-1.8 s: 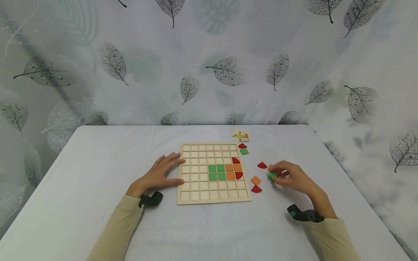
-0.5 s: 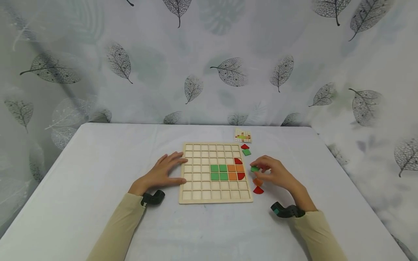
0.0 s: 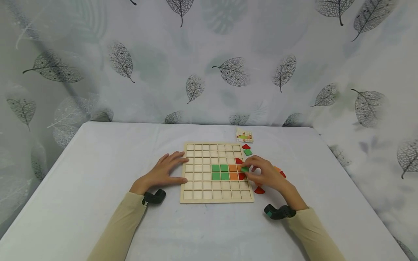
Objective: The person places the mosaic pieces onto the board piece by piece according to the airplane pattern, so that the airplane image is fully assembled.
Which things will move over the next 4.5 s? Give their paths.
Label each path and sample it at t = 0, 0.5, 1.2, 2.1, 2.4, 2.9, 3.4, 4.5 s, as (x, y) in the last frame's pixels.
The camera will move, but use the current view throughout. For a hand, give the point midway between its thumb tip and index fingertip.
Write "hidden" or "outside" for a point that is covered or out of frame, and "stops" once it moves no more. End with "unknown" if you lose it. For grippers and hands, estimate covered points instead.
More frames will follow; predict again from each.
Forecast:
green square tile: (245, 170) (232, 172) (223, 175) (210, 175) stops
right hand: (245, 171) (232, 175) (222, 178) (210, 180) (210, 179) (210, 180) (215, 174) (235, 160)

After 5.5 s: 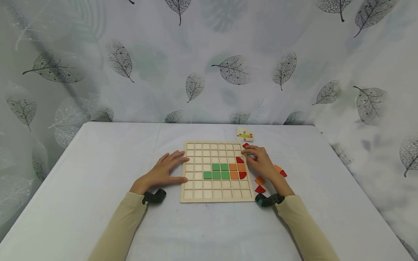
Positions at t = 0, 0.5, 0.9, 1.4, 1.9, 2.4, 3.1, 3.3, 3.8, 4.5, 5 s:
green square tile: hidden (251, 154) (252, 155) (253, 157) (252, 157) (246, 158) (237, 161) (233, 163) (227, 165) (218, 167) (212, 168)
right hand: (246, 155) (251, 156) (252, 158) (253, 157) (251, 157) (245, 158) (235, 162) (232, 164) (226, 167) (217, 169) (211, 171)

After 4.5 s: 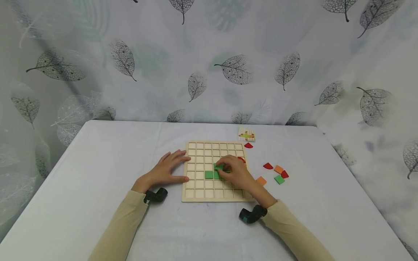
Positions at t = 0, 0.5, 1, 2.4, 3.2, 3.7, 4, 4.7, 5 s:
green square tile: (219, 167) (214, 168) (210, 166) stops
right hand: (218, 169) (213, 170) (212, 170) (219, 168) (233, 169) (242, 170) (248, 171) (265, 175) (271, 177)

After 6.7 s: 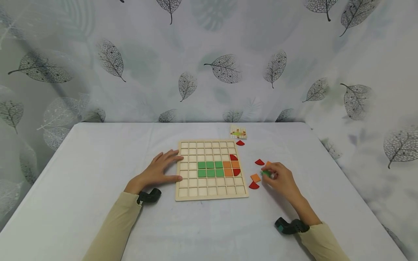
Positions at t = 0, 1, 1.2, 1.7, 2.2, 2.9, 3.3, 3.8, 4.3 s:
green square tile: (266, 173) (250, 174) (246, 175) (238, 174) (229, 174) (216, 174) (209, 174) (198, 174) (194, 174)
right hand: (265, 174) (248, 176) (244, 177) (236, 177) (228, 176) (215, 177) (207, 178) (197, 178) (193, 177)

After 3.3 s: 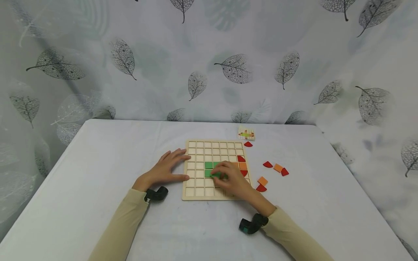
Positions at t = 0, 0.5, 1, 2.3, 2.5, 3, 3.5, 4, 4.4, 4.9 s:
green square tile: (216, 175) (206, 174) (202, 173) stops
right hand: (215, 178) (204, 177) (200, 177) (212, 172) (217, 171) (230, 172) (243, 175) (256, 178) (260, 180) (261, 178)

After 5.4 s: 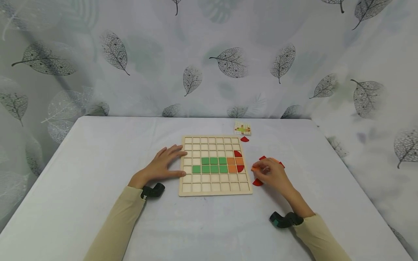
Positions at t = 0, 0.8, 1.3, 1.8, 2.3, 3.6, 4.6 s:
orange square tile: (255, 169) (240, 167) (230, 166) (222, 162) (217, 158) (213, 154) (213, 154)
right hand: (256, 170) (239, 168) (230, 166) (222, 163) (216, 160) (215, 156) (230, 151)

